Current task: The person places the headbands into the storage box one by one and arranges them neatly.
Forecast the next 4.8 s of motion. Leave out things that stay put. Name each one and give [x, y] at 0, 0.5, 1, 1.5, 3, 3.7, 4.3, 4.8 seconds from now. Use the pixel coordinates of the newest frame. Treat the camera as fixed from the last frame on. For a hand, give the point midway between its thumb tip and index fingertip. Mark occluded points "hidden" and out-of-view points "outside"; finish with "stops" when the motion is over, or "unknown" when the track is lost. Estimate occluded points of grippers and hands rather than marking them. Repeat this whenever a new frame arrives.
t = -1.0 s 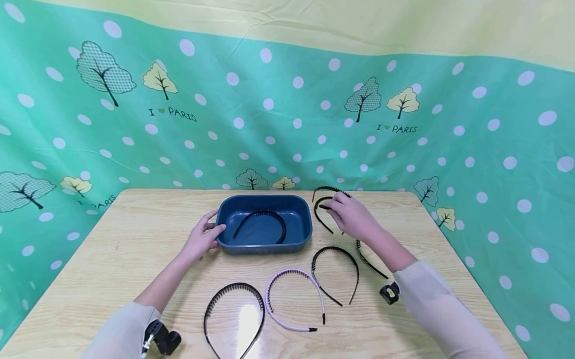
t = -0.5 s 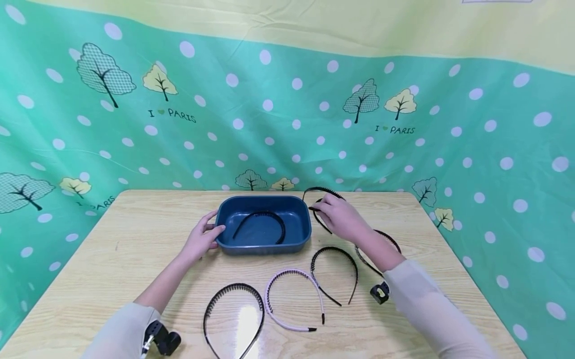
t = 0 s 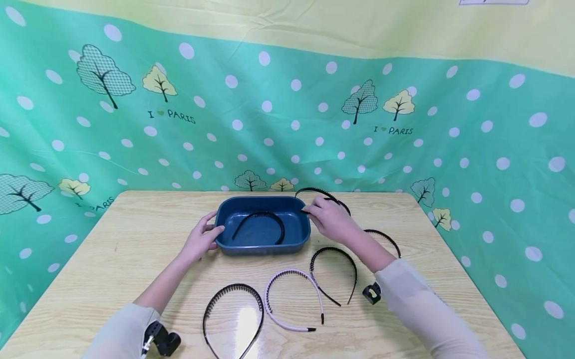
black headband: [317, 199] [309, 201] [301, 203] [291, 208] [266, 219] [260, 223] stops
right hand: [302, 214] [293, 217] [283, 220] [270, 225] [246, 232] [239, 237] [238, 241] [239, 242]

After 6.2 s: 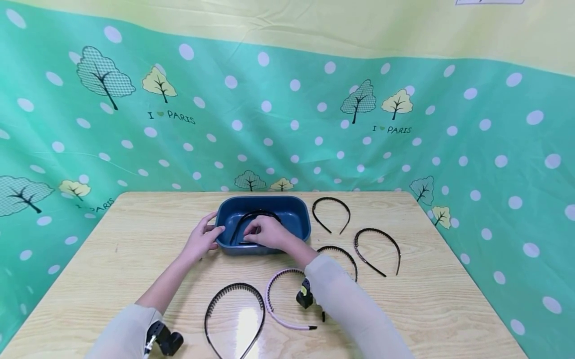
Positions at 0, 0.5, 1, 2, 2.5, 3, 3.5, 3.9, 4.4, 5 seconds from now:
right hand: [239, 239] [248, 230] [263, 220] [307, 208] [327, 209] [342, 215] [358, 218] [367, 221] [372, 227] [371, 230]

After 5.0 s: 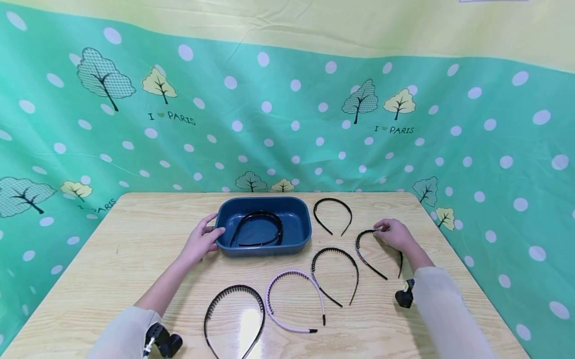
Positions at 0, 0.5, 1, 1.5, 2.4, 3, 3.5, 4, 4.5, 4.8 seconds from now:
black toothed headband with pink accents: [379, 251] [379, 252] [380, 252] [384, 251] [384, 244] [382, 238] [378, 234] [374, 230] [371, 228] [370, 227]
right hand: [372, 232] [371, 232] [371, 233] [378, 231] [386, 225] [388, 222] [388, 219] [386, 217] stops

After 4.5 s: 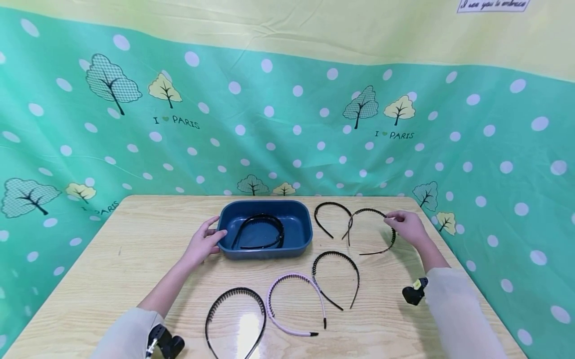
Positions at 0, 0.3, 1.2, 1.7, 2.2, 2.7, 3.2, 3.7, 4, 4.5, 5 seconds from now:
black toothed headband with pink accents: [372, 231] [370, 230] [362, 222] [355, 219] [349, 215] [342, 214] [336, 213] [332, 213] [329, 212] [321, 211] [314, 212]
right hand: [385, 218] [384, 217] [376, 211] [370, 207] [364, 204] [356, 202] [349, 201] [344, 201] [341, 200] [333, 199] [327, 199]

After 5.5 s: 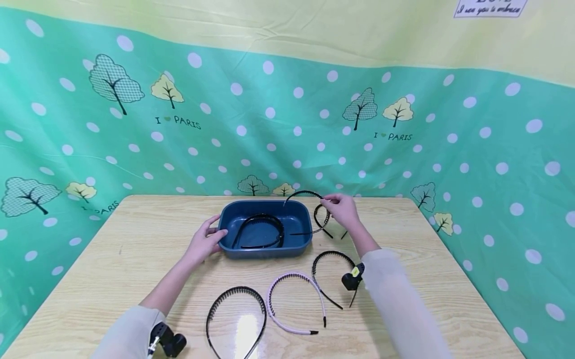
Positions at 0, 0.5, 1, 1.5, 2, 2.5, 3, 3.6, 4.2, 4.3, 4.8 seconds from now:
black toothed headband with pink accents: [307, 212] [299, 214] [287, 215] [277, 217] [269, 220] [263, 224] [262, 226] stops
right hand: [319, 200] [311, 201] [299, 203] [291, 205] [282, 208] [275, 212] [274, 215] stops

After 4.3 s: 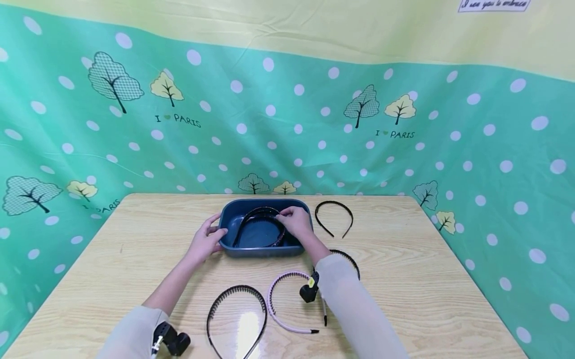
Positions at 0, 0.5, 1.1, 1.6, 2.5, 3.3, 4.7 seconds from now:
right hand: [274, 217] [274, 217] [273, 218] [273, 216] [275, 205] [290, 193] [343, 198]

